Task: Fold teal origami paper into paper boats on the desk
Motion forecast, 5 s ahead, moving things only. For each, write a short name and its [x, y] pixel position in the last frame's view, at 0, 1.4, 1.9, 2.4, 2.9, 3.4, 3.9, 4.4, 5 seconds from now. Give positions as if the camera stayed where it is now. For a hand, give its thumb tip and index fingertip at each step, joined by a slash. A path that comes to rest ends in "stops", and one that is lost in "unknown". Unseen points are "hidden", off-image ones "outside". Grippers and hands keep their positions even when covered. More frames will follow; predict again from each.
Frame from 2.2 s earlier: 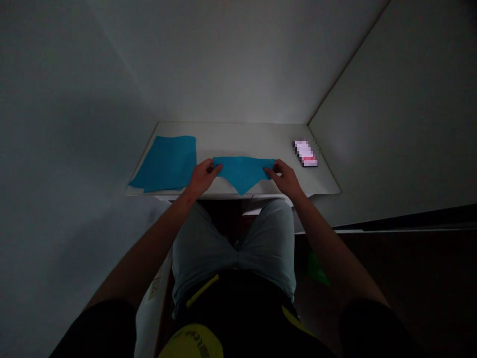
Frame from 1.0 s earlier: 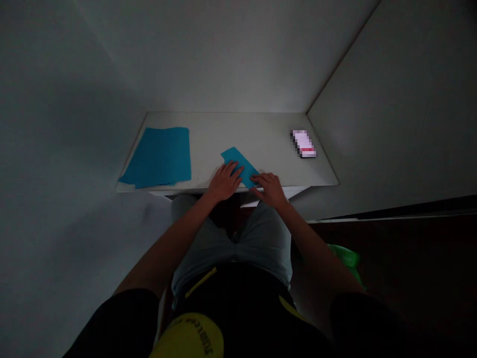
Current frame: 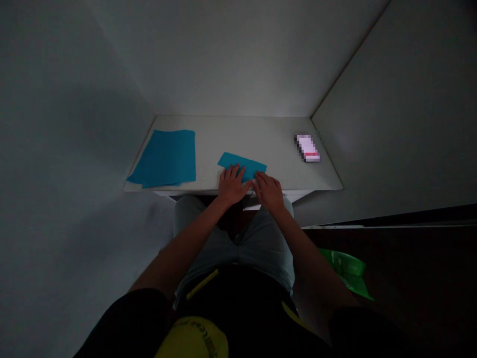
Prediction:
teal paper folded into a boat: [243, 168] [244, 182] [244, 187] [240, 185] [244, 189] [241, 166] [241, 174] stops
left hand: [250, 181]/[245, 168] [225, 184]/[221, 172] [225, 183]/[227, 177] [228, 195]/[233, 182] [227, 191]/[231, 187] [225, 170]/[223, 168] [229, 187]/[230, 179] [227, 188]/[228, 183] [227, 185]/[231, 180]
right hand: [254, 183]/[252, 174] [258, 178]/[254, 166] [259, 179]/[258, 176] [241, 205]/[234, 183] [255, 193]/[257, 181] [259, 169]/[261, 169] [255, 191]/[254, 177] [256, 188]/[255, 181] [256, 182]/[255, 180]

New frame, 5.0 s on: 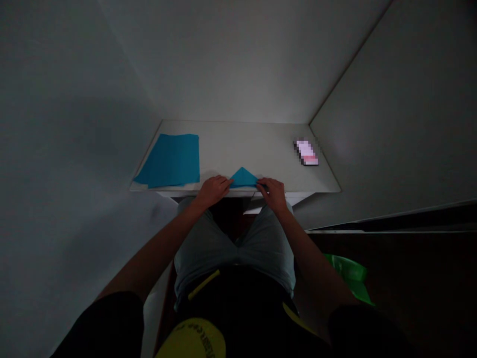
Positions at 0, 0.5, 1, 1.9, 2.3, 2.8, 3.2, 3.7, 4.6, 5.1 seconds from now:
left hand: [229, 187]/[233, 182] [237, 175]/[242, 165] [232, 175]/[237, 167] [233, 175]/[237, 169] [238, 197]/[242, 178] [235, 171]/[236, 173] [230, 177]/[237, 176] [235, 189]/[240, 177] [235, 161]/[235, 165] [238, 164]/[237, 167]
right hand: [258, 184]/[256, 182] [251, 174]/[265, 155] [255, 178]/[249, 171] [250, 176]/[245, 167] [247, 192]/[244, 176] [255, 173]/[255, 172] [256, 177]/[250, 176] [242, 189]/[242, 175] [247, 173]/[245, 171] [246, 174]/[244, 173]

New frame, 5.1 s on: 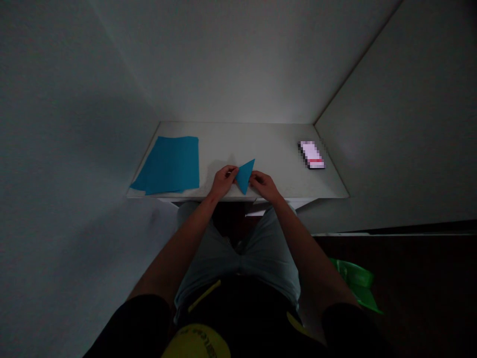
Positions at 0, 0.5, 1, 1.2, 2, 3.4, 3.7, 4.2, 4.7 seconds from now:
teal paper folded into a boat: [244, 176] [247, 177] [247, 175] [246, 175] [246, 175] [244, 170] [245, 170] [245, 175] [296, 132]
left hand: [239, 168]/[238, 171] [250, 183]/[247, 174] [238, 170]/[240, 166] [236, 169]/[241, 171] [240, 168]/[241, 172] [226, 162]/[225, 173] [222, 161]/[226, 172] [225, 162]/[229, 169] [228, 164]/[234, 168]
right hand: [248, 179]/[246, 177] [245, 180]/[246, 173] [250, 176]/[248, 167] [248, 180]/[247, 170] [252, 170]/[253, 176] [261, 166]/[258, 179] [265, 166]/[263, 169] [264, 184]/[262, 183] [300, 145]/[296, 144]

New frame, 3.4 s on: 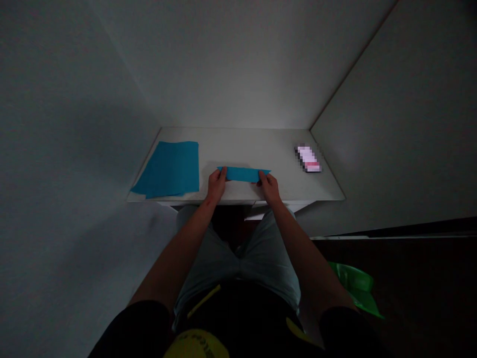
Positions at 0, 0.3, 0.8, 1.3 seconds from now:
teal paper folded into a boat: [243, 174] [244, 174] [244, 179] [293, 137]
left hand: [226, 166]/[225, 177] [222, 165]/[225, 176] [225, 166]/[228, 173] [227, 168]/[233, 172]
right hand: [260, 170]/[257, 183] [263, 170]/[261, 173] [263, 188]/[261, 186] [297, 150]/[293, 148]

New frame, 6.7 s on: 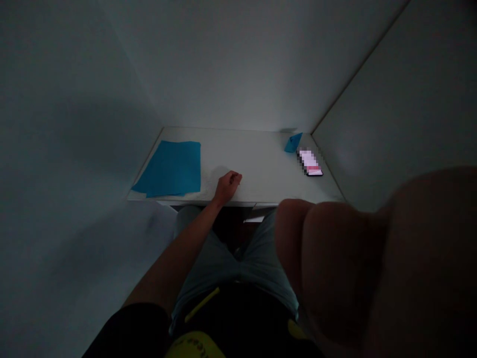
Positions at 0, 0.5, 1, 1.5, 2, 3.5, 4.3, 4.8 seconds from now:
teal paper sheet: [174, 168] [174, 168] [174, 168] [178, 174] [205, 162] [233, 176] [249, 177] [243, 185]

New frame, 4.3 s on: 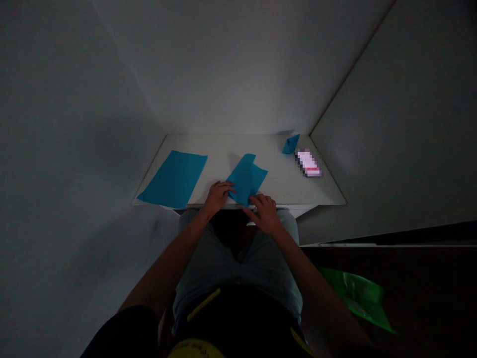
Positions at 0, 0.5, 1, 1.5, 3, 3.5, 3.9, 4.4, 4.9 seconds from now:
teal paper sheet: [247, 180] [242, 188] [244, 186] [241, 185] [234, 175] [236, 183] [237, 182] [237, 182] [232, 181]
left hand: [227, 192]/[235, 191] [231, 193]/[234, 186] [234, 194]/[234, 183] [238, 197]/[231, 176] [229, 179]/[220, 173] [231, 185]/[228, 175] [234, 186]/[223, 171] [235, 186]/[222, 169] [233, 184]/[229, 170]
right hand: [245, 208]/[247, 194] [241, 192]/[238, 181] [253, 184]/[257, 173] [247, 183]/[250, 171] [262, 178]/[261, 176] [252, 184]/[259, 176] [246, 181]/[252, 170] [247, 178]/[254, 169] [242, 187]/[237, 184]

